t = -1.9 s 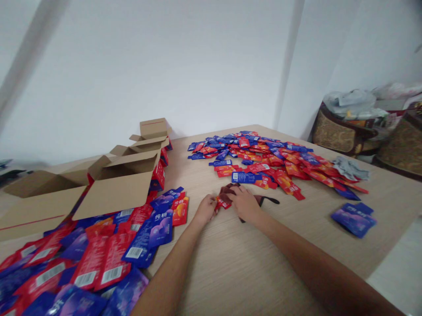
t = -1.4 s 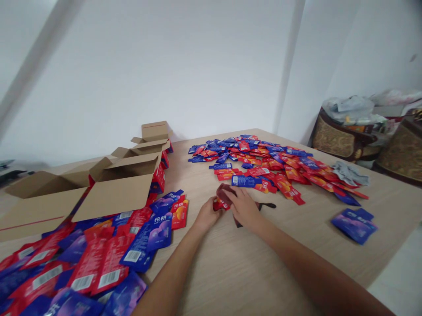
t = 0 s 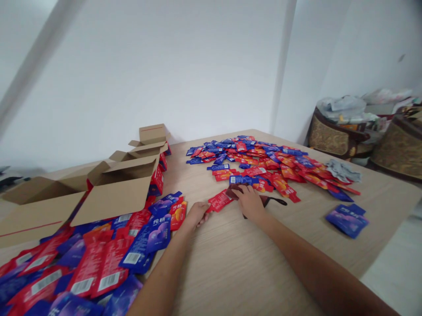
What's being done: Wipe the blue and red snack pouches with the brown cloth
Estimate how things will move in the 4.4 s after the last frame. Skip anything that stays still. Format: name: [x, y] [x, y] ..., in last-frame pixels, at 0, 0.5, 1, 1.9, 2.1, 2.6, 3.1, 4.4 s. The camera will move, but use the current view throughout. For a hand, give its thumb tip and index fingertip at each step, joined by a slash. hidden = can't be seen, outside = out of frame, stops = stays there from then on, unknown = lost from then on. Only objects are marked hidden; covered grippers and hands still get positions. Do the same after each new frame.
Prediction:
brown cloth: [241, 194] [225, 210] [231, 205] [239, 197] [239, 197] [239, 198] [239, 198] [233, 208]
red snack pouch: [219, 201] [218, 199] [215, 204] [181, 199] [174, 200] [173, 203] stops
blue snack pouch: [241, 180] [241, 180] [241, 180] [241, 180] [241, 180] [241, 180] hidden [220, 207]
left hand: [212, 203]/[211, 213] [211, 203]/[208, 217] [204, 209]/[203, 218] [186, 205]/[183, 196] [179, 206]/[177, 197] [228, 183]/[223, 180] unknown
right hand: [239, 199]/[232, 190] [230, 212]/[219, 216] unknown

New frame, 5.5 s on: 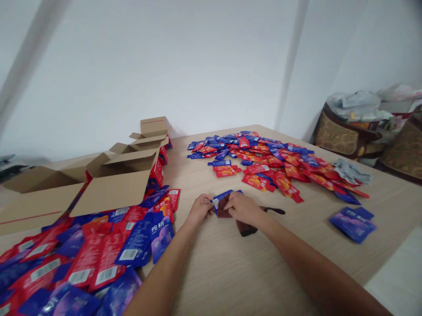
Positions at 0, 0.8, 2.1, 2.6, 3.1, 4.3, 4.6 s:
brown cloth: [236, 215] [243, 193] [239, 204] [249, 210] [243, 197] [231, 204] [235, 204]
left hand: [214, 205]/[213, 200] [215, 211]/[222, 201] [209, 200]/[212, 211] [210, 198]/[210, 212] [211, 199]/[210, 212] [219, 209]/[222, 195] [223, 209]/[222, 196]
right hand: [233, 208]/[226, 209] [243, 195]/[238, 188] [236, 202]/[234, 197] [241, 197]/[239, 199] [241, 194]/[238, 189] [231, 199]/[224, 190] [233, 203]/[230, 200]

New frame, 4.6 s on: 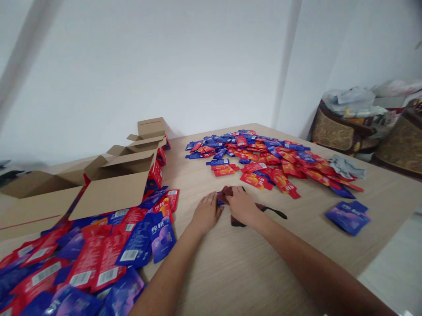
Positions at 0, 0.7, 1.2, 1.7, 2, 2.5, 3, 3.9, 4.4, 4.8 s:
brown cloth: [233, 202] [221, 204] [242, 191] [241, 191] [240, 191] [239, 191] [240, 190] [243, 186] [242, 190] [224, 201]
blue snack pouch: [220, 201] [215, 208] [211, 202] [192, 206] [176, 214] [152, 207] [157, 200] stops
red snack pouch: [224, 172] [224, 172] [224, 172] [224, 172] [224, 172] [224, 172] [224, 172] [225, 188] [222, 202] [219, 208]
left hand: [222, 208]/[220, 195] [211, 199]/[215, 208] [201, 200]/[202, 202] [211, 221]/[201, 206] [184, 233]/[186, 216] [153, 237]/[159, 221] [176, 224]/[173, 208] [228, 201]/[225, 191] [220, 219]/[221, 206] [216, 215]/[218, 205]
right hand: [231, 201]/[228, 199] [220, 210]/[212, 198] [240, 192]/[235, 184] [240, 191]/[235, 183] [239, 192]/[234, 184] [239, 193]/[234, 185] [238, 192]/[234, 185] [243, 187]/[237, 176] [241, 193]/[233, 187] [225, 205]/[218, 198]

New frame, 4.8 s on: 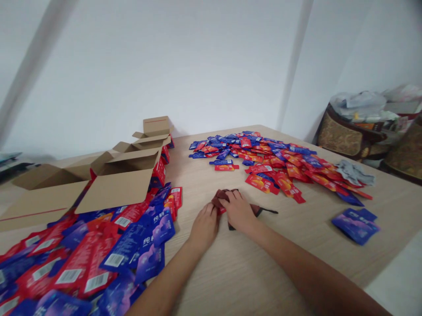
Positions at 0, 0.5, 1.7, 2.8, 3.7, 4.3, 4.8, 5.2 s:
brown cloth: [227, 202] [228, 203] hidden [228, 198] [240, 196] [248, 195] [246, 209] [231, 209]
red snack pouch: [222, 209] [221, 209] [223, 196] [217, 192] [223, 194] [225, 201] [221, 207] [217, 209]
left hand: [219, 216]/[221, 205] [218, 216]/[220, 207] [218, 216]/[215, 199] [223, 219]/[225, 210] [225, 214]/[224, 204] [216, 197]/[218, 198] [218, 211]/[219, 205] [213, 207]/[217, 203]

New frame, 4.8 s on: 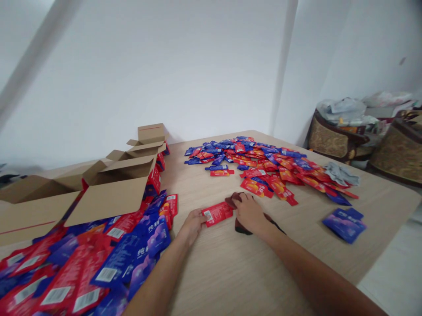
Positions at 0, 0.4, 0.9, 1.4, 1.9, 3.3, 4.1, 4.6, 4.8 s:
brown cloth: [242, 213] [227, 214] [229, 213] [242, 213] [213, 213] [235, 204] [235, 201] [215, 219] [218, 218]
red snack pouch: [216, 213] [212, 215] [214, 214] [216, 212] [207, 220] [167, 208] [171, 204] stops
red snack pouch: [220, 173] [220, 173] [220, 173] [220, 173] [220, 173] [220, 173] [220, 176] [216, 218] [216, 218]
left hand: [214, 217]/[215, 211] [209, 213]/[213, 209] [210, 210]/[214, 209] [205, 212]/[211, 210] [200, 201]/[210, 206] [174, 224]/[173, 210] [222, 181]/[219, 176] [213, 226]/[214, 207] [214, 225]/[213, 209]
right hand: [235, 210]/[230, 201] [222, 215]/[217, 204] [221, 215]/[217, 206] [238, 209]/[233, 200] [210, 231]/[203, 213] [234, 209]/[227, 205] [234, 206]/[227, 201] [216, 222]/[209, 211] [219, 222]/[213, 214]

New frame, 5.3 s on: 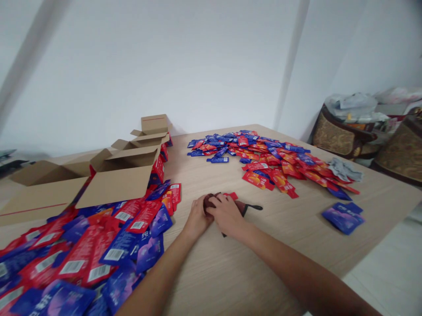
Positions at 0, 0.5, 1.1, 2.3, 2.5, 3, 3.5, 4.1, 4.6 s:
brown cloth: [218, 205] [223, 204] [234, 198] [252, 196] [242, 191] [238, 198] [240, 200] [243, 196] [231, 210]
red snack pouch: [223, 202] [220, 203] [219, 207] [221, 197] [215, 201] [217, 206] [217, 206] [218, 206] [212, 205]
left hand: [212, 214]/[212, 196] [217, 214]/[213, 196] [218, 215]/[212, 195] [213, 206]/[213, 204] [204, 198]/[208, 207] [213, 212]/[213, 206] unknown
right hand: [216, 214]/[209, 211] [227, 209]/[217, 210] [230, 201]/[225, 196] [249, 191]/[241, 187] [242, 192]/[233, 183] [232, 202]/[227, 195] [233, 201]/[229, 198] [240, 196]/[234, 189] [229, 211]/[224, 202]

